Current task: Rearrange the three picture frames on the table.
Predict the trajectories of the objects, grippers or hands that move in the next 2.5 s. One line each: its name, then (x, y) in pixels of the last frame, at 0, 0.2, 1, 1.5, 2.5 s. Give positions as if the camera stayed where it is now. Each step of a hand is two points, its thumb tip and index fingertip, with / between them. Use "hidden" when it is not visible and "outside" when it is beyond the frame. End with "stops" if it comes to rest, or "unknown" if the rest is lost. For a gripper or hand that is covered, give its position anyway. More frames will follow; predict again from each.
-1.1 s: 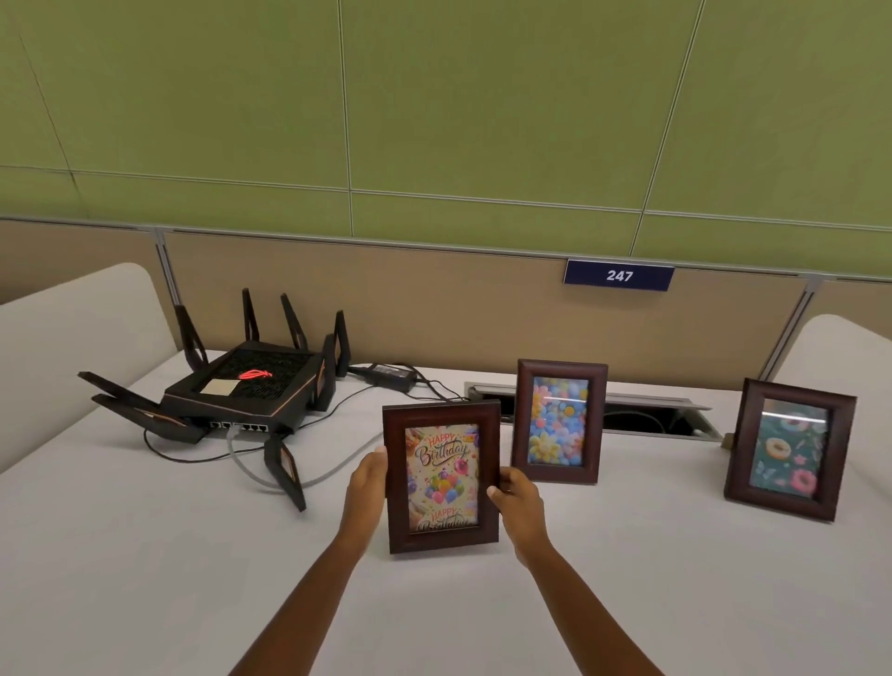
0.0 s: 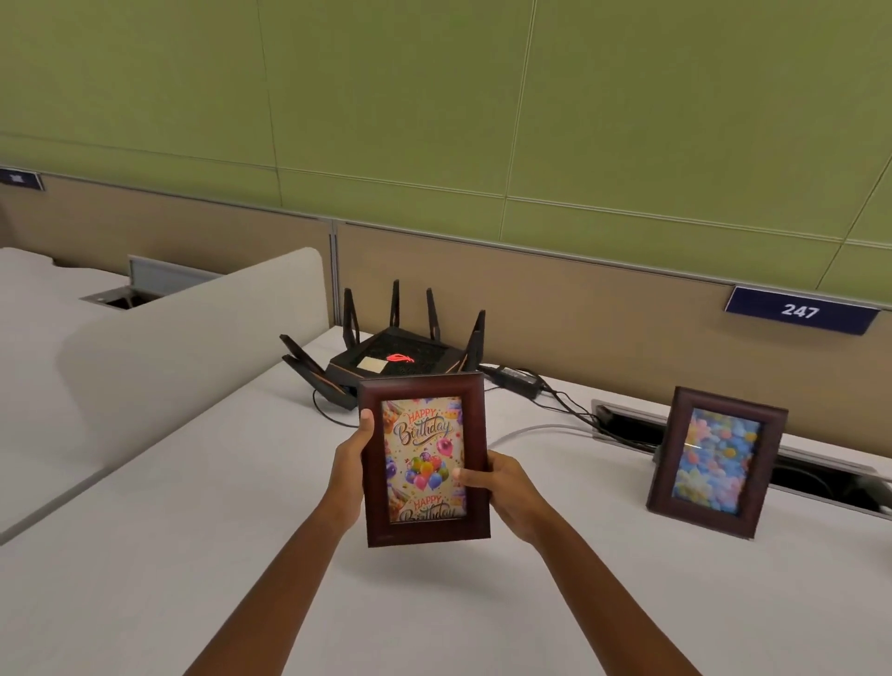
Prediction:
dark wooden picture frame with Happy Birthday print: (425, 460) (381, 433) (302, 404) stops
left hand: (373, 416)/(404, 426) (333, 393)/(364, 402) (262, 381)/(279, 386) (260, 384)/(277, 390) (255, 393)/(270, 393)
right hand: (449, 473)/(445, 455) (405, 450)/(403, 430) (318, 418)/(321, 402) stops

